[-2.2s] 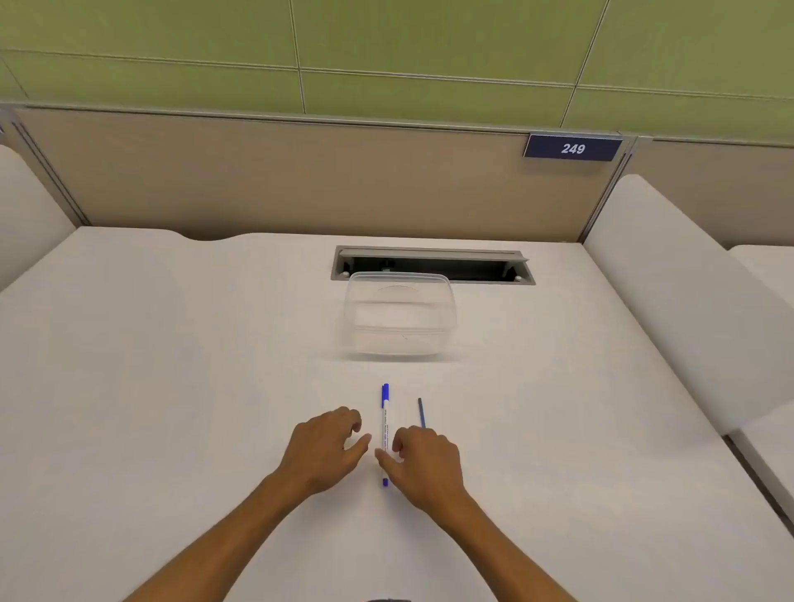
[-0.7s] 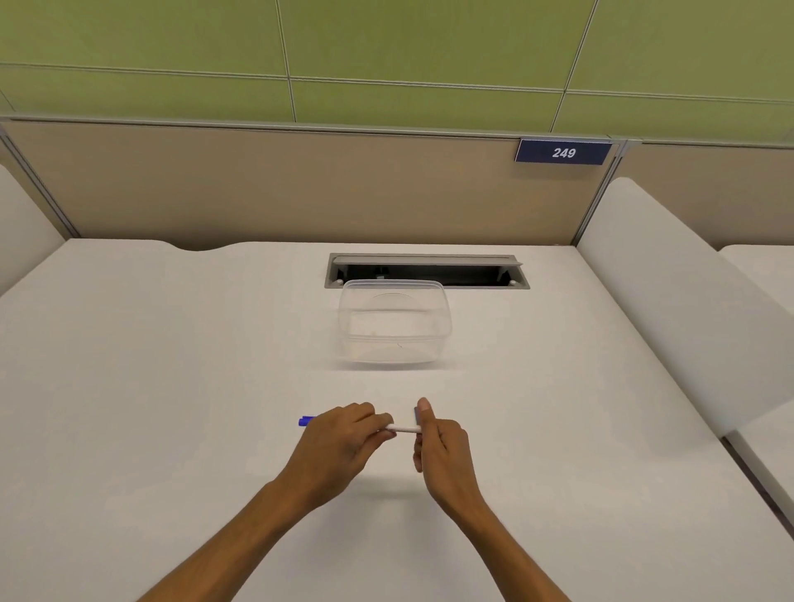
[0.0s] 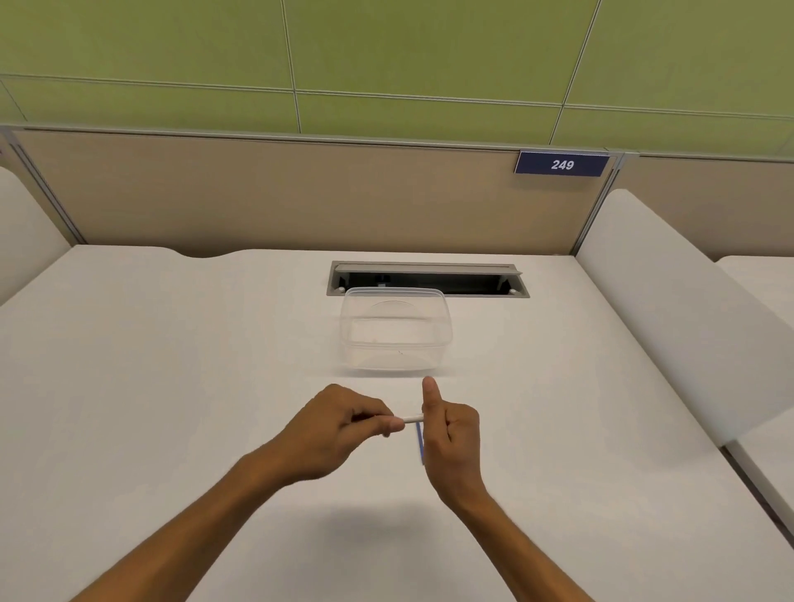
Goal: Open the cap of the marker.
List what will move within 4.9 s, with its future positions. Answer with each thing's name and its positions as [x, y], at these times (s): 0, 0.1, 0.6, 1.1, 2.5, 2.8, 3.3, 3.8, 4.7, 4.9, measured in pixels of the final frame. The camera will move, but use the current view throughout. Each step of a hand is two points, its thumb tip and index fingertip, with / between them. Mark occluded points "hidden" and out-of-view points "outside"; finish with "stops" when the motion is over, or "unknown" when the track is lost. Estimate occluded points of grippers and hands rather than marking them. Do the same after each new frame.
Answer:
white marker with blue cap: [370, 421] [372, 421] [356, 402] [371, 398] [362, 365] [364, 367] [365, 358] [365, 351] [350, 352] [351, 353]
left hand: [402, 417]/[391, 439] [402, 415]/[385, 447] [391, 409]/[377, 401] [404, 385]/[398, 410] [394, 368]/[380, 382] [394, 366]/[386, 384] [399, 363]/[390, 372] [396, 360]/[381, 359] [381, 357]/[364, 363] [384, 357]/[368, 367]
right hand: [425, 380]/[444, 440] [425, 374]/[440, 431] [420, 370]/[439, 412] [439, 340]/[448, 397] [428, 330]/[442, 387] [436, 325]/[453, 379] [438, 325]/[456, 383] [440, 324]/[457, 384] [426, 336]/[435, 381] [430, 334]/[437, 378]

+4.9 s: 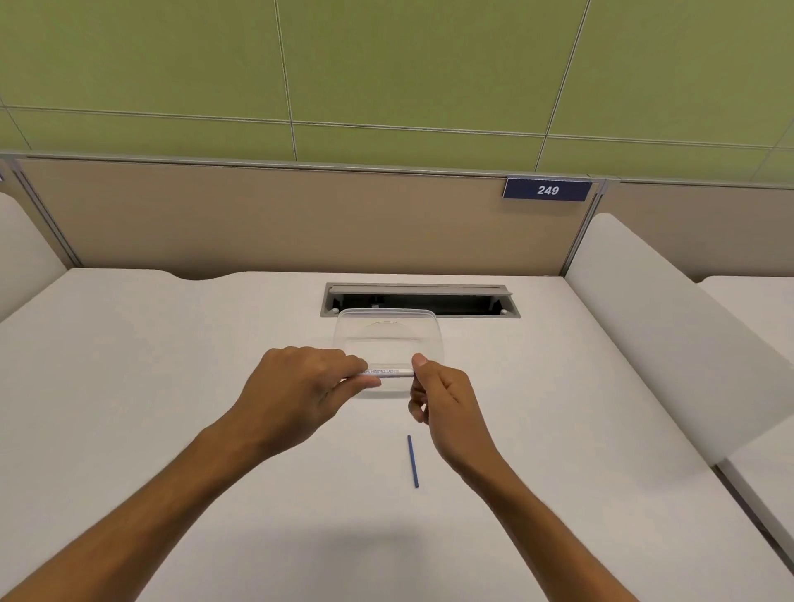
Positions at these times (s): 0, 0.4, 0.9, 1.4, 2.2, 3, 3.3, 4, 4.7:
right hand: [419, 354]/[426, 398] [416, 359]/[420, 393] [416, 359]/[412, 381] [413, 352]/[414, 397] [418, 360]/[408, 390] [423, 362]/[417, 404] [420, 377]/[415, 384] [418, 370]/[414, 400] [412, 379]/[407, 399]

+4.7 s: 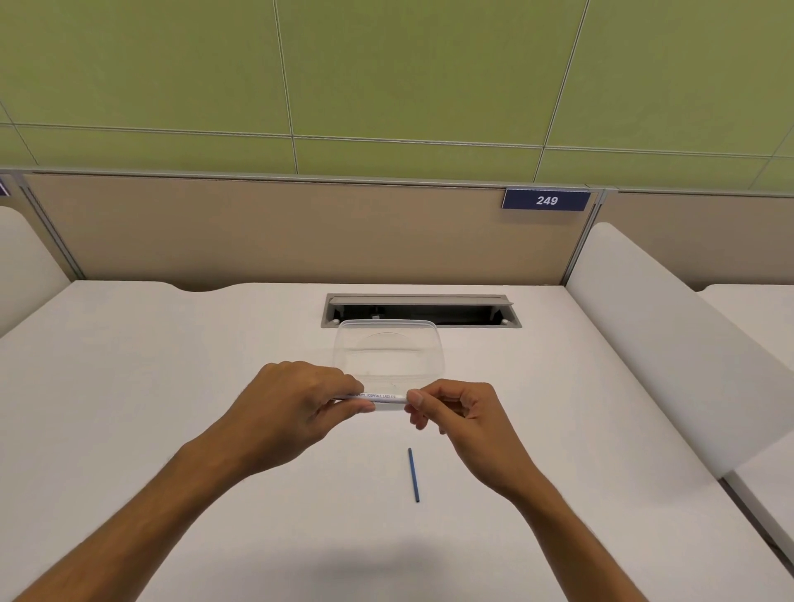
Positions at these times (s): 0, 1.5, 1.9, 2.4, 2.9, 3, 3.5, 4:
white marker with blue cap: [337, 397] [334, 397] [330, 394] [329, 392] [328, 394] [329, 395] [322, 396] [320, 395]
left hand: [367, 402]/[362, 405] [361, 400]/[354, 405] [356, 397]/[352, 402] [355, 397]/[351, 400] [354, 399]/[352, 404] [356, 401]/[352, 404] [348, 397]/[345, 410] [344, 398]/[343, 406]
right hand: [410, 393]/[406, 413] [409, 393]/[407, 417] [409, 395]/[403, 399] [409, 382]/[402, 411] [405, 397]/[401, 397] [406, 389]/[400, 405] [398, 395]/[394, 400] [410, 378]/[404, 414]

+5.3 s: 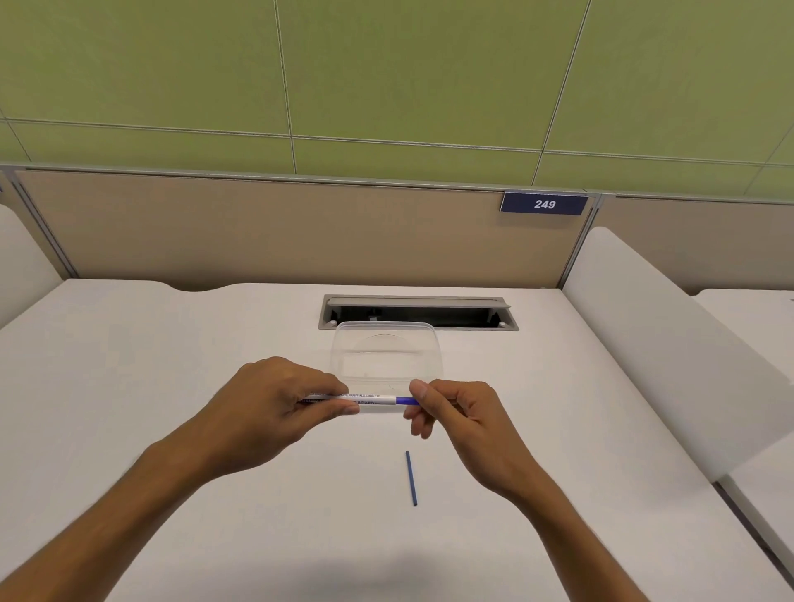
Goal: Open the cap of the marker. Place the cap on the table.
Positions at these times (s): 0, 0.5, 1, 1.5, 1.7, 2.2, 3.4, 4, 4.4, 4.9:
white marker with blue cap: [323, 397] [317, 399] [309, 405] [297, 411] [289, 408] [279, 411] [319, 440] [343, 443] [359, 432] [348, 454]
short blue marker end cap: [408, 401] [406, 405] [402, 401] [393, 434] [388, 456] [376, 472] stops
left hand: [349, 403]/[346, 406] [342, 405]/[338, 409] [333, 408]/[324, 417] [320, 414]/[316, 425] [311, 411]/[305, 424] [300, 411]/[296, 427] [303, 436]/[305, 449] [291, 432]/[293, 406] [286, 512]/[278, 474] [286, 514]/[278, 473]
right hand: [412, 387]/[407, 425] [415, 410]/[411, 403] [419, 412]/[418, 402] [400, 444]/[401, 448] [390, 455]/[393, 460] [378, 475]/[382, 482] [360, 449]/[360, 439] [347, 460]/[350, 458] [348, 449]/[351, 445] [342, 466]/[345, 464]

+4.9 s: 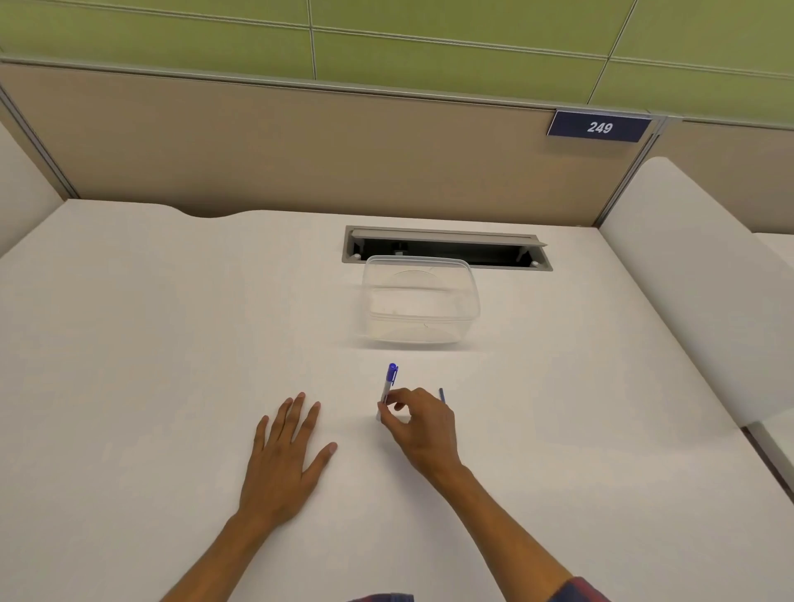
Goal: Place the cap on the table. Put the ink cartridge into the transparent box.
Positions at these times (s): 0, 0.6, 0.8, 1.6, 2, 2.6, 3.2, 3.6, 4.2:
white marker with blue cap: [387, 390] [400, 353] [405, 334] [384, 413] [362, 423] [305, 375] [308, 377] [318, 373] [327, 380]
thin blue ink cartridge: hidden [384, 404] [386, 398] [384, 383] [384, 383] [384, 385] [404, 326] [418, 308] [418, 308]
left hand: [328, 444]/[315, 405] [328, 445]/[315, 405] [328, 445]/[314, 406] [340, 432]/[324, 391] [356, 424]/[360, 416] [294, 385]/[300, 373] [299, 386]/[306, 376] [310, 383]/[318, 376] [319, 392]/[324, 378]
right hand: [382, 402]/[384, 399] [395, 370]/[394, 367] [400, 351]/[398, 348] [397, 417]/[394, 415] [370, 426]/[369, 417] [388, 364]/[395, 378] [404, 325]/[404, 332] [417, 270]/[419, 270] [446, 399]/[450, 398]

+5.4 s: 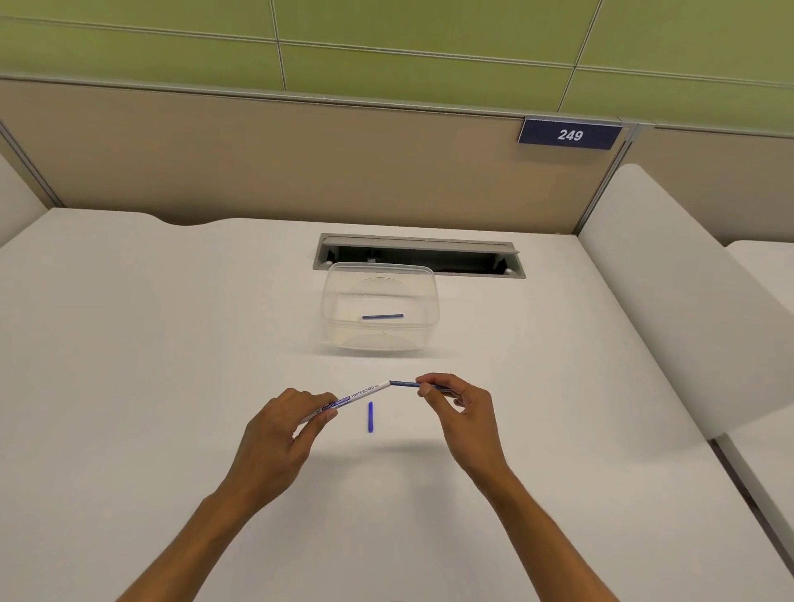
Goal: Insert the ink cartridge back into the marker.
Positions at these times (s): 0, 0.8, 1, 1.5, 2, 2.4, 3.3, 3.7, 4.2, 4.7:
white marker with blue cap: [340, 403] [342, 410] [342, 411] [339, 412] [324, 405] [314, 391] [308, 396] stops
short blue marker end cap: [370, 417] [370, 417] [370, 417] [370, 417] [370, 417] [371, 413] [374, 369] [374, 376] [377, 386] [374, 394]
thin blue ink cartridge: [421, 386] [415, 375] [387, 381] hidden hidden hidden hidden hidden hidden hidden
left hand: [327, 414]/[335, 404] [333, 421]/[338, 412] [333, 421]/[337, 416] [332, 423]/[335, 417] [320, 416]/[323, 411] [310, 403]/[313, 403] [304, 405]/[311, 403] [303, 408]/[311, 404] stops
right hand: [424, 387]/[417, 385] [421, 369]/[436, 360] [409, 370]/[411, 369] [385, 380]/[385, 379] [377, 398]/[377, 396] [366, 411]/[377, 420] [387, 372]/[380, 368] [388, 376]/[379, 374] [390, 388]/[376, 382] [378, 391]/[373, 397]

